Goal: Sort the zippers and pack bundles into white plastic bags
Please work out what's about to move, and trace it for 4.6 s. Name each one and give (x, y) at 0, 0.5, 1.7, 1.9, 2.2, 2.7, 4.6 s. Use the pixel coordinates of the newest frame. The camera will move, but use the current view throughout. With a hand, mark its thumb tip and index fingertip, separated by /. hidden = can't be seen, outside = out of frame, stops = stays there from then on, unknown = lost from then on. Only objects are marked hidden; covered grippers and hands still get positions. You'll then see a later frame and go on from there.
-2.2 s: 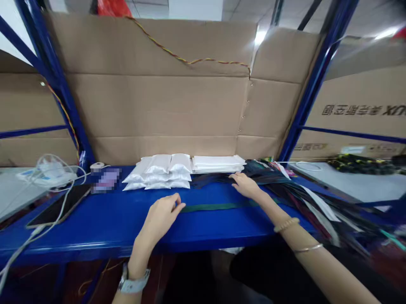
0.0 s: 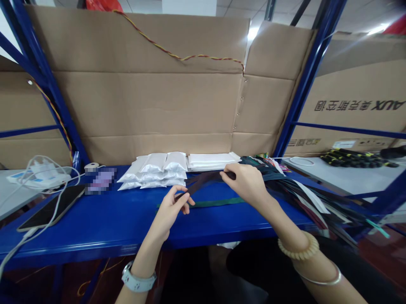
dark brown zipper: (219, 174) (226, 178) (233, 193) (232, 188) (196, 182) (203, 186) (224, 183)
left hand: (190, 192)/(189, 192) (186, 193)/(183, 199) (191, 198)/(193, 203) (185, 193)/(186, 198) (146, 184)/(146, 186) (163, 188)/(165, 183) (161, 194)/(159, 200)
right hand: (224, 172)/(228, 178) (200, 195)/(202, 198) (198, 202)/(204, 210) (206, 193)/(213, 201) (244, 177)/(248, 184) (235, 181)/(244, 190) unknown

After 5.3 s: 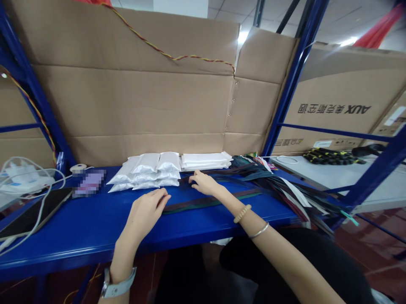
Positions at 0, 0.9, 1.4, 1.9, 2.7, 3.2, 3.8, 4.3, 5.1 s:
navy blue zipper: (232, 177) (221, 181) (222, 184) (225, 183) (194, 177) (186, 185) (176, 202) (181, 192) (210, 203)
left hand: (168, 196)/(166, 202) (182, 196)/(181, 201) (184, 197)/(184, 202) (187, 198)/(183, 205) (130, 189)/(129, 191) (171, 191)/(173, 191) (195, 200)/(194, 204) (176, 193)/(175, 197) (155, 198)/(153, 202)
right hand: (194, 185)/(191, 183) (189, 200)/(192, 204) (188, 203)/(189, 209) (194, 200)/(197, 205) (252, 165)/(256, 172) (223, 169)/(230, 184) (196, 194)/(205, 196) (213, 177)/(219, 174) unknown

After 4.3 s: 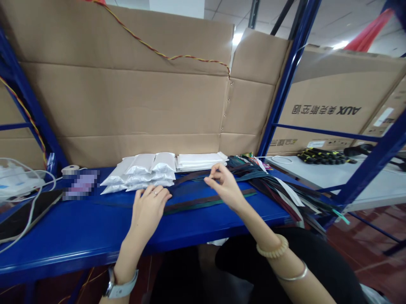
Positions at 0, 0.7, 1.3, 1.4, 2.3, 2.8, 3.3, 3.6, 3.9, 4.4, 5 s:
navy blue zipper: (174, 193) (204, 205) (201, 209) stops
dark brown zipper: (206, 173) (206, 173) (216, 173) (215, 174) (216, 184) (211, 188) (195, 183) (178, 179) (177, 182) (165, 197) (163, 203)
left hand: (169, 195)/(169, 199) (148, 200)/(145, 205) (160, 199)/(158, 204) (162, 199)/(160, 204) (172, 195)/(171, 204) (175, 197)/(174, 205) (152, 190)/(150, 195) (119, 188)/(117, 191) (117, 188)/(114, 190) (179, 198)/(179, 201) (183, 201)/(179, 207)

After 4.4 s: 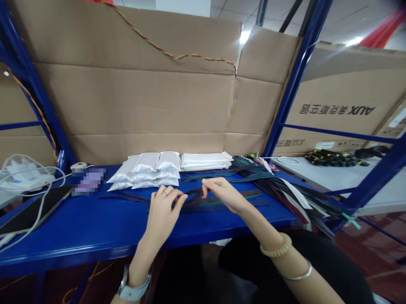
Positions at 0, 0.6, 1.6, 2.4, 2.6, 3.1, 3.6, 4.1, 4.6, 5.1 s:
dark brown zipper: (171, 195) (168, 200) (203, 180) (206, 202) stops
dark teal zipper: hidden hidden hidden (230, 175) (229, 175) (230, 175) (226, 179) (223, 181) (222, 180) (184, 178)
left hand: (184, 196)/(184, 200) (188, 199)/(185, 205) (141, 196)/(135, 200) (159, 198)/(157, 200) (160, 197)/(158, 199) (164, 197)/(162, 200) (179, 196)/(180, 203) (182, 196)/(183, 204) (179, 194)/(179, 201) (125, 185)/(126, 193)
right hand: (203, 180)/(206, 197) (190, 196)/(194, 200) (259, 165)/(263, 172) (198, 179)/(195, 177) (197, 179)/(196, 179) (199, 177)/(197, 178) (195, 192)/(190, 194) (188, 203)/(188, 210) (198, 192)/(204, 198) (235, 171)/(239, 177)

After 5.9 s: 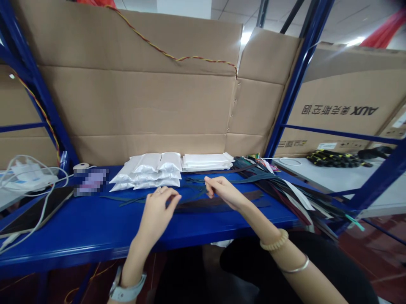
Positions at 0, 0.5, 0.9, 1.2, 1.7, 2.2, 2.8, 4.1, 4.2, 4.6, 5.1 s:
dark teal zipper: (178, 194) (168, 198) (169, 197) (169, 197) (198, 180) (206, 205) (224, 201) stops
dark teal zipper: hidden hidden hidden hidden hidden (229, 180) (231, 180) (226, 194) (226, 193) (224, 191) (194, 184)
left hand: (177, 195)/(178, 199) (189, 200)/(189, 207) (187, 203)/(188, 209) (185, 204)/(186, 210) (154, 196)/(152, 205) (154, 205)/(147, 215) (161, 202)/(157, 209) (176, 194)/(178, 195) (179, 196)/(181, 198) (183, 198)/(184, 205) (147, 187)/(148, 190)
right hand: (206, 178)/(212, 196) (193, 197)/(205, 198) (192, 201)/(197, 196) (194, 201)/(198, 197) (241, 166)/(248, 161) (256, 168)/(262, 165) (204, 180)/(203, 179) (188, 198)/(187, 202) (185, 203)/(184, 209) (190, 202)/(193, 210) (214, 178)/(218, 187)

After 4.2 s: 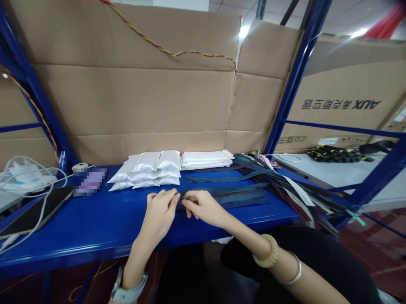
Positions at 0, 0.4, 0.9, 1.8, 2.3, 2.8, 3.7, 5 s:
dark teal zipper: (225, 191) (223, 188) (193, 182) (174, 196) (168, 199) (176, 195) (207, 199) (207, 202)
dark blue-gray zipper: (228, 179) (228, 179) (228, 179) (228, 179) (228, 179) (228, 179) (228, 179) (230, 193)
left hand: (178, 194)/(180, 196) (182, 196)/(183, 204) (145, 186)/(146, 189) (173, 193)/(174, 196) (186, 197)/(187, 202) (177, 195)/(177, 199) (154, 201)/(148, 210) (179, 193)/(180, 199)
right hand: (184, 201)/(183, 208) (189, 200)/(192, 208) (213, 176)/(218, 185) (205, 178)/(214, 194) (191, 193)/(197, 198) (199, 185)/(206, 197) (235, 172)/(238, 168) (200, 190)/(200, 192)

